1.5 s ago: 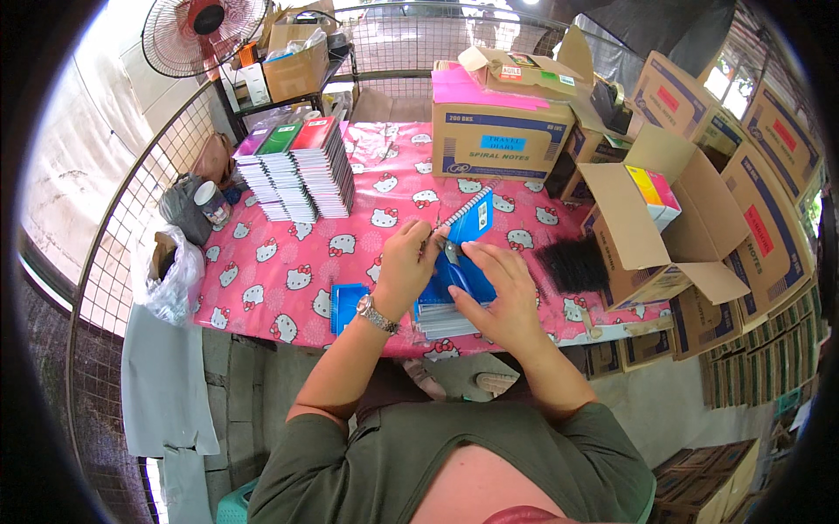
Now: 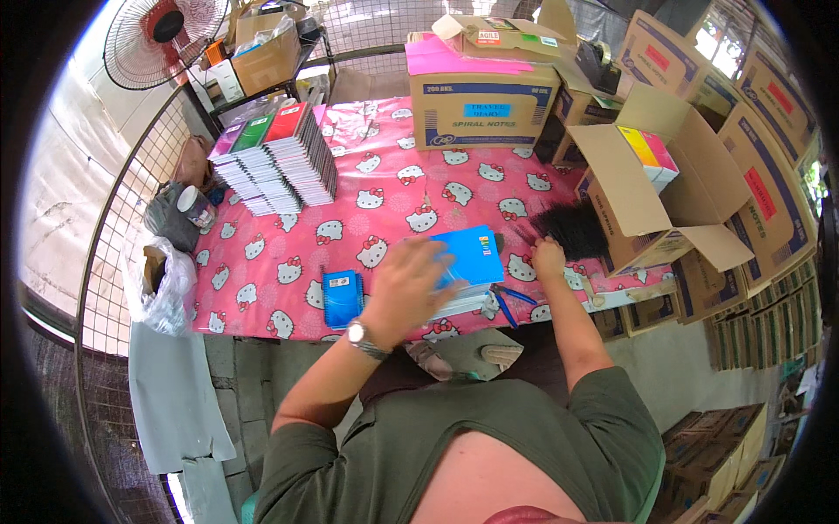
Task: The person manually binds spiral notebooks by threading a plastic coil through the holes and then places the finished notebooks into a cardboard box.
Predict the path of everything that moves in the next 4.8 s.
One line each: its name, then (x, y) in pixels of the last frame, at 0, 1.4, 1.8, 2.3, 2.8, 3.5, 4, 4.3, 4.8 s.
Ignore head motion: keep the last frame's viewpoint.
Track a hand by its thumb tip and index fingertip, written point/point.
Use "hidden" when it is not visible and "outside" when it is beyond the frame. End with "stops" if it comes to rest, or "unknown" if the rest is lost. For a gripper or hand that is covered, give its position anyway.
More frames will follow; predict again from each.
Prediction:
dark green grip pad: (499, 242) hidden hidden hidden (502, 223) (524, 220) (517, 200) (512, 213) (509, 216)
blue notebook: (459, 259) (457, 246) (458, 247) (454, 248) (461, 247) (456, 243) (457, 238) (454, 240) (460, 237)
black spiral coil: (528, 236) (523, 239) (525, 238) (529, 257) (551, 251) (521, 244) (537, 239) (536, 244) (527, 246)
left hand: (443, 274)/(439, 256) (478, 240)/(465, 229) (481, 245)/(481, 221) (495, 244)/(491, 230) (474, 250)/(459, 227) (476, 248)/(460, 228) (494, 246)/(488, 226) (490, 253)/(476, 235) (491, 252)/(469, 228)
right hand: (536, 250)/(540, 243) (497, 245)/(493, 223) (507, 245)/(502, 207) (498, 215)/(509, 214) (528, 230)/(490, 223) (538, 230)/(497, 223) (536, 200)/(501, 185) (534, 219)/(495, 210) (510, 236)/(488, 222)

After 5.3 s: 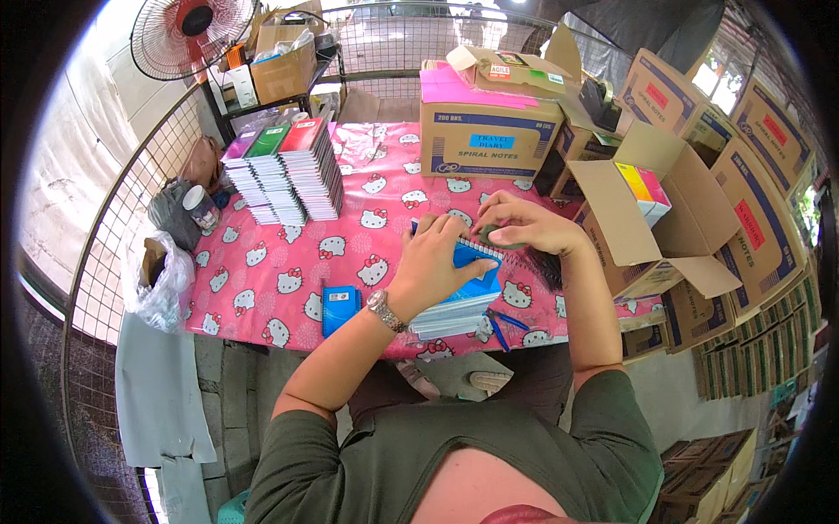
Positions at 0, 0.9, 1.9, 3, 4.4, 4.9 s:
blue-handled pliers: (501, 325) (501, 325) (530, 305) (490, 320) (494, 327) (494, 327)
dark green grip pad: (503, 237) (489, 218) hidden hidden hidden hidden
blue notebook: (460, 255) (471, 255) (461, 240) (341, 321) (341, 300) (341, 300)
black spiral coil: (509, 257) (481, 240) (464, 217) (323, 317) (328, 297) (328, 297)
left hand: (488, 269)/(465, 236) (455, 243)/(444, 226) (437, 237)/(430, 228) (342, 280)/(340, 272) (457, 304)/(459, 285) (455, 262)/(456, 248)
right hand: (509, 235)/(483, 235) (485, 210)/(463, 219) (513, 316)/(528, 295) (487, 318)/(492, 304) (521, 264)/(515, 244) (516, 258)/(510, 237)

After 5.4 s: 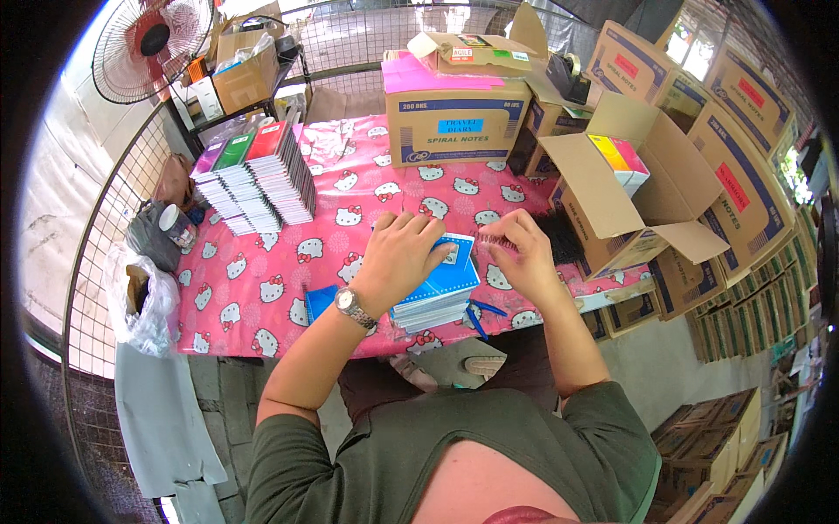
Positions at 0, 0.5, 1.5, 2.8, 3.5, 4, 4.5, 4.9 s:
dark green grip pad: hidden hidden hidden (496, 212) (483, 234) (443, 230) (455, 216) (451, 216)
black spiral coil: (499, 241) (499, 247) (505, 276) (507, 232) (496, 255) (464, 249) (444, 250) (449, 246)
left hand: (451, 247)/(435, 237) (455, 251)/(442, 236) (457, 268)/(460, 252) (425, 249)/(413, 231) (426, 264)/(412, 247) (429, 260)/(420, 243) (419, 253)/(409, 236) (420, 251)/(407, 238)
right hand: (490, 245)/(485, 229) (488, 251)/(480, 234) (477, 250)/(471, 222) (533, 206)/(479, 207) (500, 233)/(457, 234) (464, 238)/(434, 232) (466, 219)/(424, 226) (471, 204)/(424, 221)

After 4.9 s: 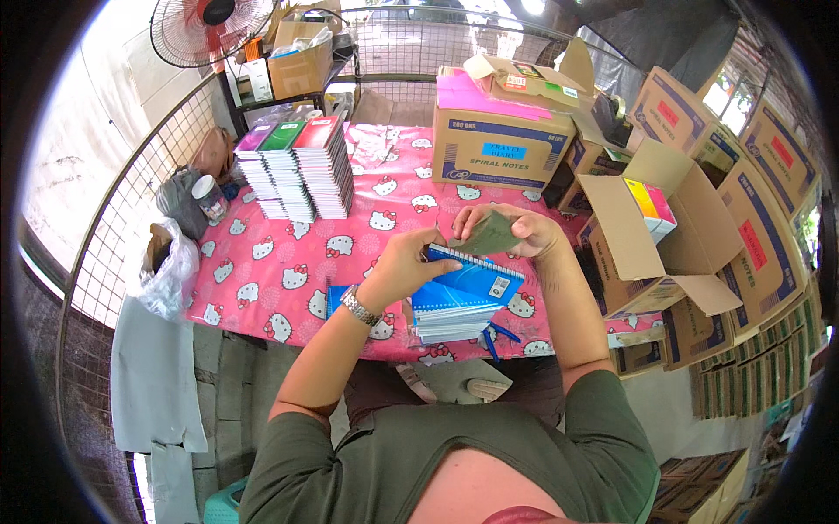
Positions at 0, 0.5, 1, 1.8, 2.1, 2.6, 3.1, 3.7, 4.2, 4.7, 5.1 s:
blue-handled pliers: (494, 335) (494, 335) (488, 334) (419, 299) (422, 276) (445, 263) (441, 266) (511, 332) (516, 325) stops
dark green grip pad: (489, 234) hidden hidden hidden hidden hidden hidden hidden (504, 275) stops
blue notebook: (475, 275) (466, 243) (461, 250) (464, 246) (458, 236) (466, 244) (461, 240) (346, 312) (347, 301) stops
blue notebook: (450, 297) (450, 297) (450, 297) (450, 297) (450, 297) (450, 297) (450, 297) (450, 297) (457, 278) (463, 261) (464, 256)
black spiral coil: (482, 263) (476, 222) (463, 227) (464, 229) (457, 222) (462, 230) (460, 228) (329, 309) (330, 298) stops
black spiral coil: hidden hidden hidden hidden hidden hidden hidden hidden (542, 272) (534, 268) (523, 263)
left hand: (452, 264)/(441, 249) (441, 242)/(432, 234) (443, 234)/(431, 230) (437, 245)/(428, 238) (437, 246)/(425, 244) (431, 252)/(422, 247) (425, 258)/(426, 240) (330, 329)/(319, 323) (466, 313)/(470, 299) (476, 261)/(475, 247) (482, 268)/(482, 255)
right hand: (510, 226)/(462, 236) (488, 275)/(498, 259) (494, 339)/(509, 317) (450, 298)/(464, 255) (454, 297)/(467, 252) (452, 298)/(462, 252) (453, 301)/(453, 267) (520, 318)/(532, 302) (551, 273)/(555, 270) (514, 278)/(507, 251) (511, 266)/(501, 244)

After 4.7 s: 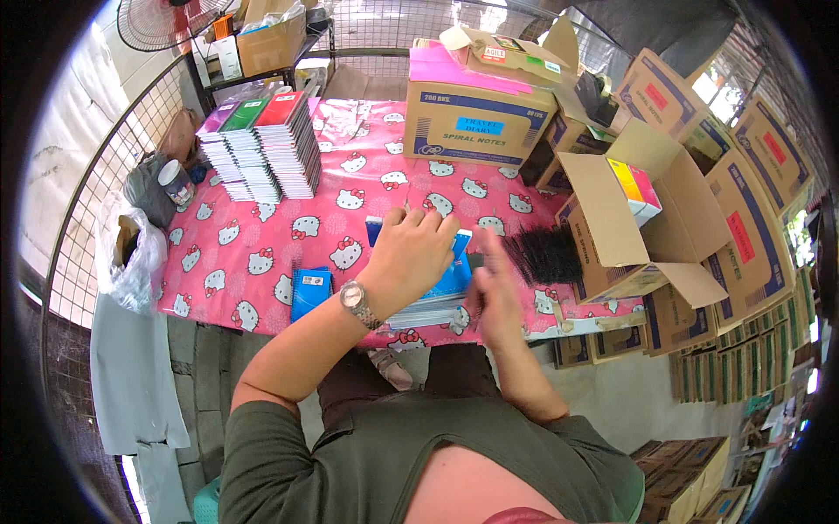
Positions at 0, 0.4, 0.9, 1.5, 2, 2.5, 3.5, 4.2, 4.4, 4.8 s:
dark green grip pad: (476, 261) (476, 261) (476, 261) (476, 261) (499, 223) (477, 242) (461, 223) (476, 264) (480, 275) (480, 275)
blue notebook: (426, 249) (427, 244) (427, 249) (422, 252) (432, 257) (442, 263) (436, 258) (428, 229) (432, 235) (421, 253)
black spiral coil: (510, 251) (496, 248) (495, 260) (502, 279) (502, 266) (488, 263) (457, 249) (438, 205) (439, 214) (419, 233)
left hand: (445, 246)/(443, 230) (451, 253)/(452, 239) (453, 254)/(452, 243) (456, 266)/(454, 250) (442, 260)/(430, 234) (439, 256)/(438, 232) (424, 249)/(422, 223) (410, 231)/(405, 210) (409, 236)/(402, 198) (400, 250)/(391, 207)
right hand: (486, 265)/(479, 234) (483, 251)/(473, 227) (479, 259)/(471, 238) (490, 221)/(485, 213) (512, 224)/(472, 206) (515, 248)/(472, 223) (501, 227)/(444, 216) (482, 255)/(493, 250) (489, 204)/(490, 190) (435, 236)/(433, 220)

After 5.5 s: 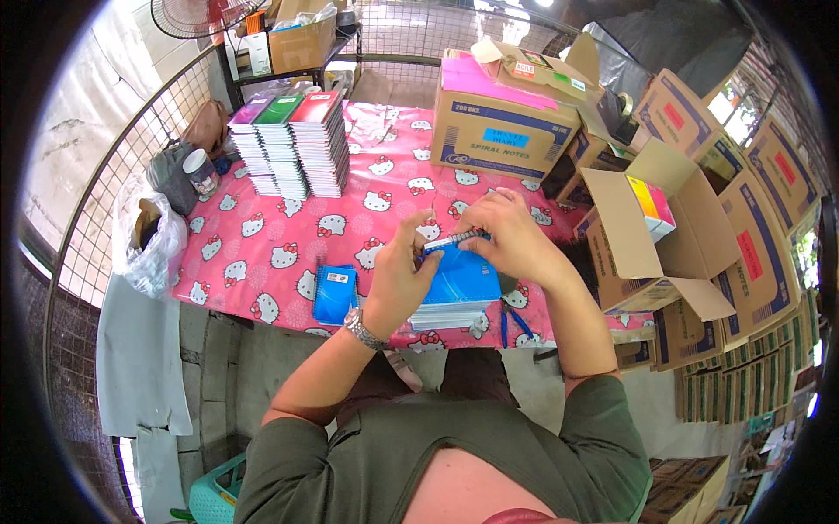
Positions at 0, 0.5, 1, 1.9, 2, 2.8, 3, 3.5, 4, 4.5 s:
blue-handled pliers: (510, 317) (510, 317) (510, 317) (471, 296) (471, 296) (494, 322) stops
blue notebook: (458, 254) (476, 253) (488, 238) (476, 232) (477, 229) (342, 290) stops
blue notebook: (459, 284) (459, 284) (459, 284) (459, 284) (459, 284) (459, 284) (459, 284) (466, 271) (471, 246) (475, 253)
black spiral coil: (455, 238) (462, 241) (489, 220) (475, 225) (478, 223) (392, 254) (365, 265) (324, 280) stops
black spiral coil: hidden hidden hidden hidden hidden (539, 268) (534, 261) (535, 261) (524, 249) (524, 262)
left hand: (435, 256)/(428, 214) (444, 253)/(436, 214) (451, 241)/(444, 232) (437, 254)/(442, 236) (435, 254)/(441, 236) (357, 296)/(340, 267) (368, 269)/(350, 242) (468, 300)/(471, 292) (487, 249)/(479, 236) (494, 257)/(494, 241)
right hand: (466, 248)/(458, 228) (475, 256)/(461, 234) (511, 299)/(528, 288) (468, 309)/(464, 269) (472, 308)/(461, 271) (537, 275)/(547, 270) (536, 271)/(543, 272) (542, 256)/(541, 242) (518, 253)/(518, 234) (519, 264)/(518, 241)

